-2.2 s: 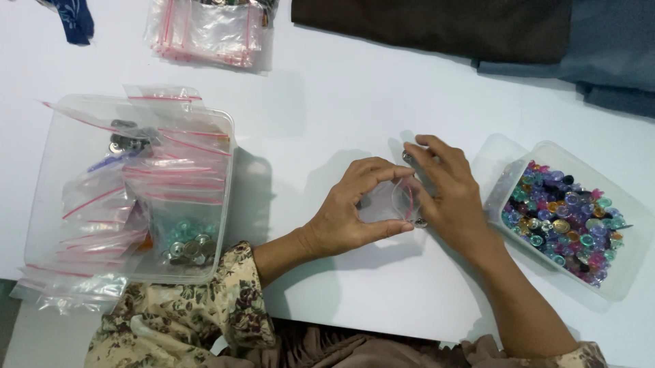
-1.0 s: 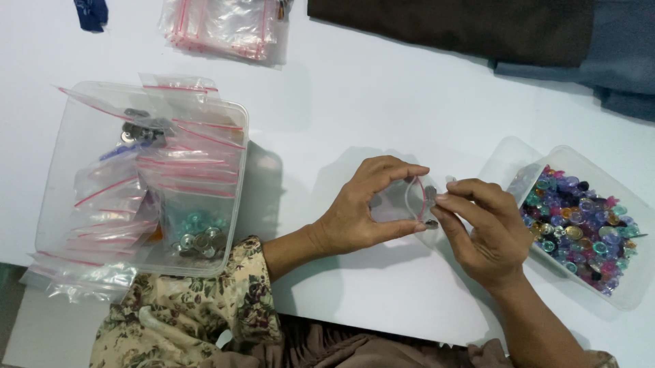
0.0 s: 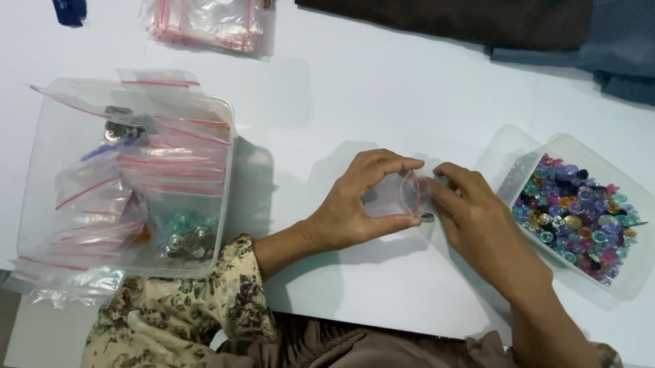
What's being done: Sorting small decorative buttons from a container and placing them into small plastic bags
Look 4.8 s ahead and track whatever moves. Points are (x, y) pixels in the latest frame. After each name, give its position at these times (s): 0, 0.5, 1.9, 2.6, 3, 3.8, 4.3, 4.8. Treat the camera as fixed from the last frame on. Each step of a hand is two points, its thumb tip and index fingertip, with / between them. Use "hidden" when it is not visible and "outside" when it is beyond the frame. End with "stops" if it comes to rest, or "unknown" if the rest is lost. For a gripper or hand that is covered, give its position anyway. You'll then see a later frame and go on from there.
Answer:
round silver button: (427, 217) (427, 217) (427, 217) (427, 217) (427, 217) (415, 217) (437, 217) (433, 205)
left hand: (418, 226)/(417, 164) (418, 227)/(419, 167) (415, 214)/(412, 157) (418, 222)/(416, 163) (417, 223)/(415, 161) (415, 213)/(408, 155) (421, 220)/(416, 161) (422, 228)/(420, 170)
right hand: (435, 208)/(422, 182) (442, 193)/(433, 173) (427, 208)/(435, 174) (456, 180)/(451, 168) (429, 201)/(433, 186) (417, 232)/(415, 205) (439, 230)/(432, 204) (436, 219)/(436, 194)

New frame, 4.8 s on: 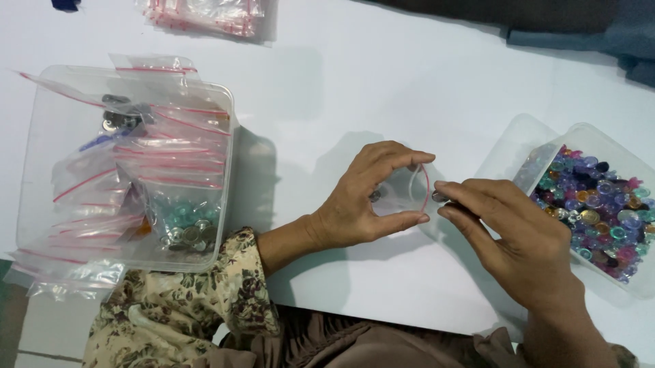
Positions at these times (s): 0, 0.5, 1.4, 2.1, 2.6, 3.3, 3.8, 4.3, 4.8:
small clear zip bag with red seal: (401, 190) (404, 193) (416, 179) (442, 149) (444, 161) (444, 151) (439, 150) (436, 181) (442, 173)
left hand: (428, 221)/(427, 160) (429, 224)/(430, 165) (404, 170)/(432, 151) (418, 187)/(420, 137) (408, 187)/(420, 145) (410, 177)/(419, 143) (406, 169)/(412, 161) (413, 181)/(415, 174) (418, 188)/(417, 179)
right hand: (443, 212)/(443, 185) (444, 208)/(441, 193) (410, 193)/(416, 177) (446, 167)/(439, 166) (431, 183)/(431, 178) (427, 179)/(433, 169) (443, 170)/(439, 171) (426, 183)/(427, 171) (436, 179)/(438, 171)

